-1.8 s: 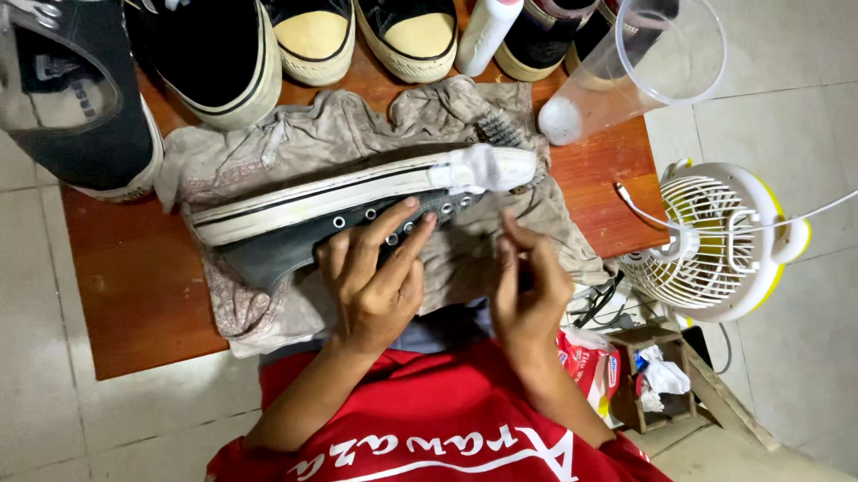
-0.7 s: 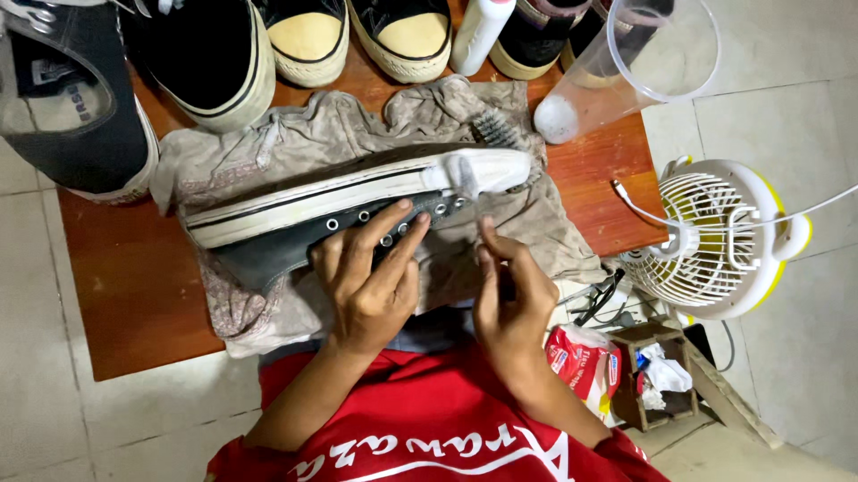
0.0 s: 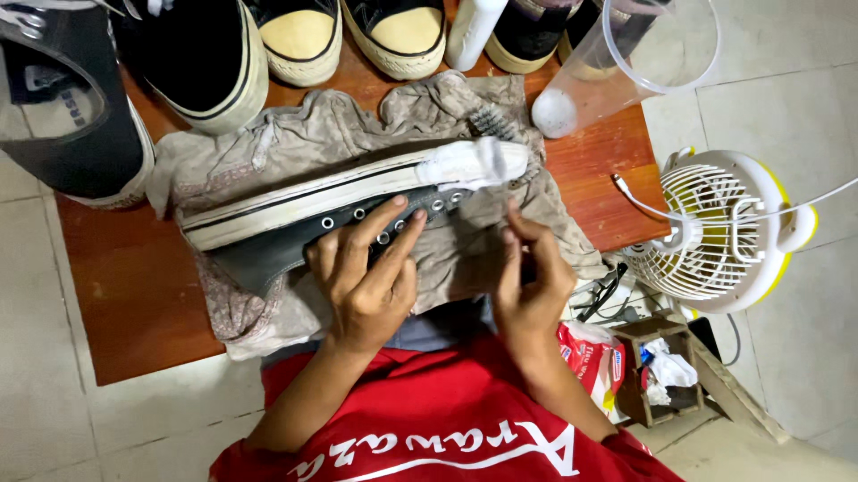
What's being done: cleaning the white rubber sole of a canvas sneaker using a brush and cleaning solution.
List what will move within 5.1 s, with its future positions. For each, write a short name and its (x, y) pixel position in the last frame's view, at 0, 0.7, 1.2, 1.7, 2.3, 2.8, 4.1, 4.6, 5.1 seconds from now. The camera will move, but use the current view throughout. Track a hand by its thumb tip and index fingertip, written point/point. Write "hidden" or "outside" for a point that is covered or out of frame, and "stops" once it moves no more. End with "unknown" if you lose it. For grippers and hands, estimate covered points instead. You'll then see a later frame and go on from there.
clear plastic toothbrush: (508, 206) (534, 194) (502, 204) (502, 212) (494, 216) (535, 200) (499, 205) (457, 221) (499, 203)
right hand: (502, 231)/(494, 222) (535, 222)/(529, 208) (498, 231)/(494, 224) (519, 227)/(517, 217) (511, 234)/(507, 223) (540, 223)/(535, 209) (492, 229)/(488, 223) (478, 241)/(470, 237) (511, 225)/(500, 212)

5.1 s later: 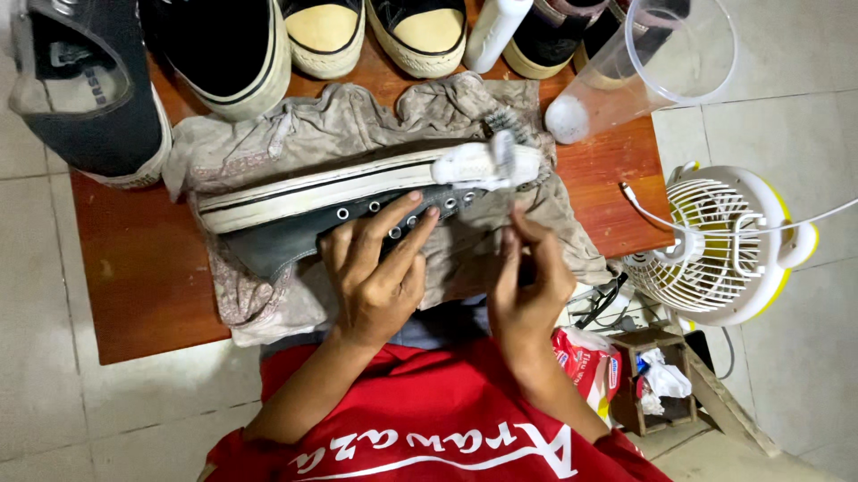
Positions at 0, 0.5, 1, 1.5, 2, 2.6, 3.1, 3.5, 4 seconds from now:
clear plastic toothbrush: (511, 205) (527, 192) (504, 207) (488, 221) (525, 195) (510, 202) (525, 194) (487, 213) (525, 198)
right hand: (522, 227)/(512, 213) (532, 222)/(524, 211) (497, 234)/(492, 225) (510, 236)/(505, 221) (519, 230)/(519, 208) (512, 233)/(513, 210) (519, 228)/(518, 211) (498, 241)/(497, 228) (522, 229)/(521, 209)

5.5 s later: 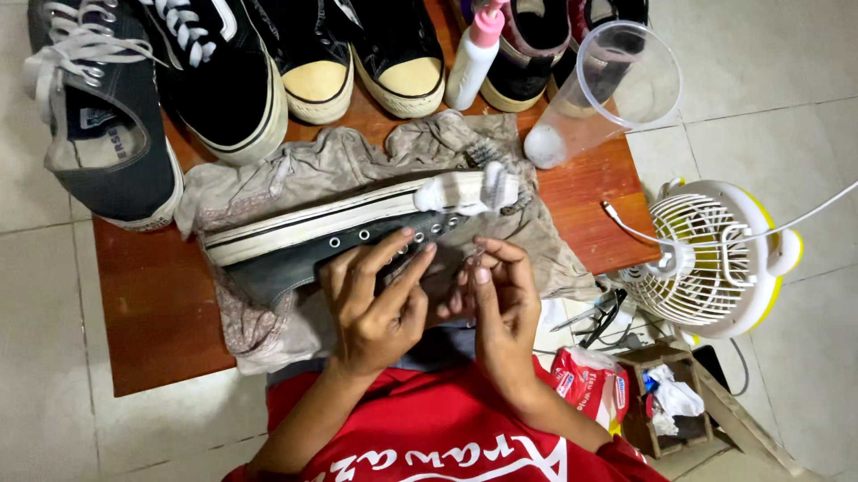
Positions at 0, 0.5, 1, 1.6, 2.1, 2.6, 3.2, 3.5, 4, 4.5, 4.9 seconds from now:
clear plastic toothbrush: (480, 241) (432, 259) (389, 249) (415, 242) (363, 235) (380, 237) (398, 251) (403, 247) (395, 246) (374, 235) (413, 250)
left hand: (407, 267)/(432, 248) (440, 286)/(426, 251) (380, 269)/(384, 250) (416, 272)/(418, 238) (366, 275)/(369, 231) (378, 285)/(380, 230) (387, 295)/(376, 248) (388, 292)/(387, 243) (381, 293)/(378, 244) (378, 283)/(375, 237) (395, 301)/(404, 248)
right hand: (489, 268)/(486, 239) (427, 285)/(433, 268) (444, 247)/(441, 232) (432, 234)/(432, 223) (426, 238)/(428, 230) (434, 240)/(436, 238) (431, 242)/(436, 254) (431, 242)/(438, 255) (433, 242)/(445, 262) (432, 243)/(437, 254) (429, 241)/(438, 256)

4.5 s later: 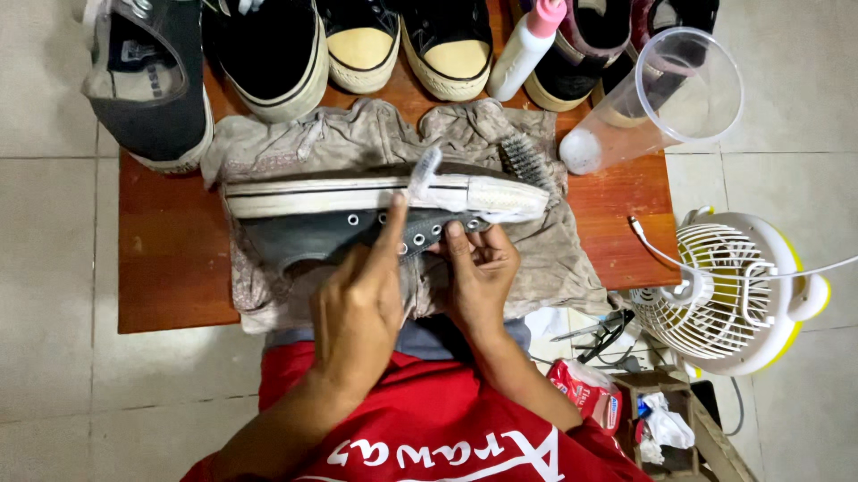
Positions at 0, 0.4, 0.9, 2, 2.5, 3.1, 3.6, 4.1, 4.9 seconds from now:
clear plastic toothbrush: (399, 206) (435, 228) (437, 227) (436, 219) (451, 233) (411, 201) (431, 212) (452, 224) (417, 203)
left hand: (395, 256)/(400, 208) (408, 277)/(428, 224) (411, 270)/(427, 219) (416, 270)/(438, 216) (418, 268)/(435, 218) (404, 255)/(420, 206) (421, 263)/(439, 214) (432, 268)/(447, 220) (407, 258)/(424, 207)
right hand: (454, 226)/(456, 238) (451, 223)/(457, 239) (451, 223)/(460, 244) (452, 224)/(464, 248) (451, 223)/(475, 257) (453, 223)/(457, 232) (449, 223)/(462, 248) (451, 221)/(455, 235) (451, 221)/(463, 243)

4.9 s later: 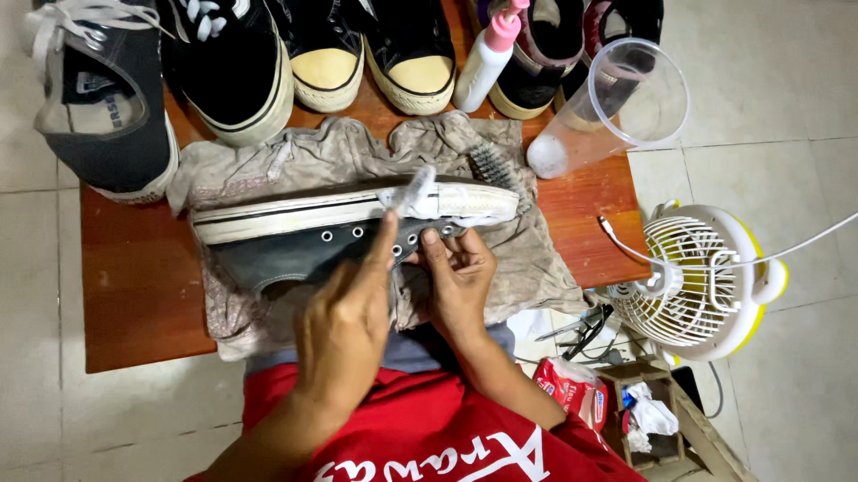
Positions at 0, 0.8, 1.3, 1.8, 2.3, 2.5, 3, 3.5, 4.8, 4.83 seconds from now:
clear plastic toothbrush: (391, 222) (397, 224) (379, 223) (391, 234) (388, 231) (360, 220) (381, 239) (353, 233) (369, 242) (350, 237)
left hand: (385, 276)/(398, 225) (398, 278)/(407, 226) (385, 274)/(391, 222) (380, 282)/(384, 230) (368, 281)/(373, 225) (367, 273)/(363, 224) (375, 293)/(379, 241) (358, 284)/(353, 234) (372, 295)/(374, 244) (365, 292)/(364, 241)
right hand: (428, 236)/(441, 256) (426, 231)/(440, 253) (425, 232)/(432, 244) (428, 234)/(441, 253) (431, 236)/(436, 249) (431, 241)/(437, 256) (437, 242)/(453, 264) (437, 240)/(457, 267) (435, 237)/(446, 255) (435, 237)/(445, 255)

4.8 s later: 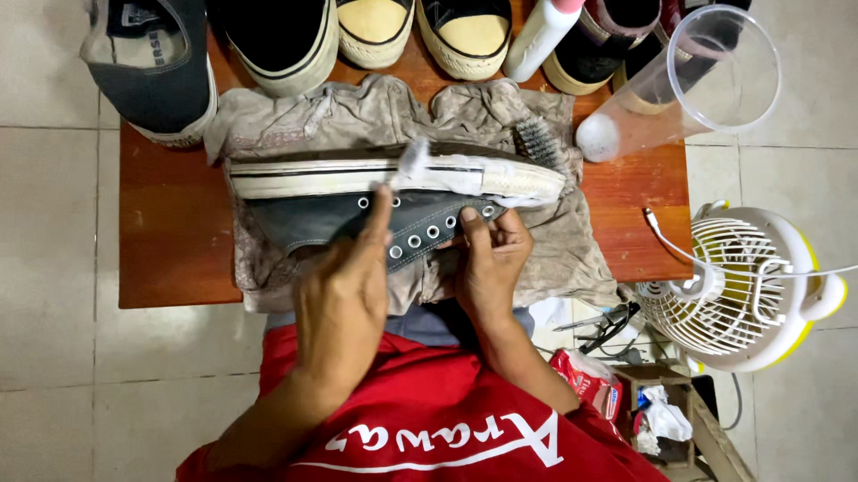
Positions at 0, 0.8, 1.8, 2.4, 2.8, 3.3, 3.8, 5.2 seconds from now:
dark gray laceless canvas sneaker: (383, 198) (385, 200) (384, 197) (384, 199) (385, 196) (385, 200) (383, 194) (380, 175)
clear plastic toothbrush: (385, 199) (420, 209) (439, 209) (451, 191) (459, 183) (416, 196) (416, 213) (477, 200)
left hand: (394, 258)/(400, 205) (404, 261)/(417, 208) (422, 260)/(438, 207) (437, 243)/(451, 188) (441, 235)/(453, 182) (409, 239)/(420, 180) (396, 246)/(397, 217) (401, 243)/(407, 235)
right hand: (469, 211)/(477, 230) (468, 213)/(485, 241) (465, 211)/(478, 239) (467, 210)/(477, 230) (466, 207)/(475, 225) (479, 219)/(475, 217) (495, 216)/(498, 210) (489, 218)/(474, 201)

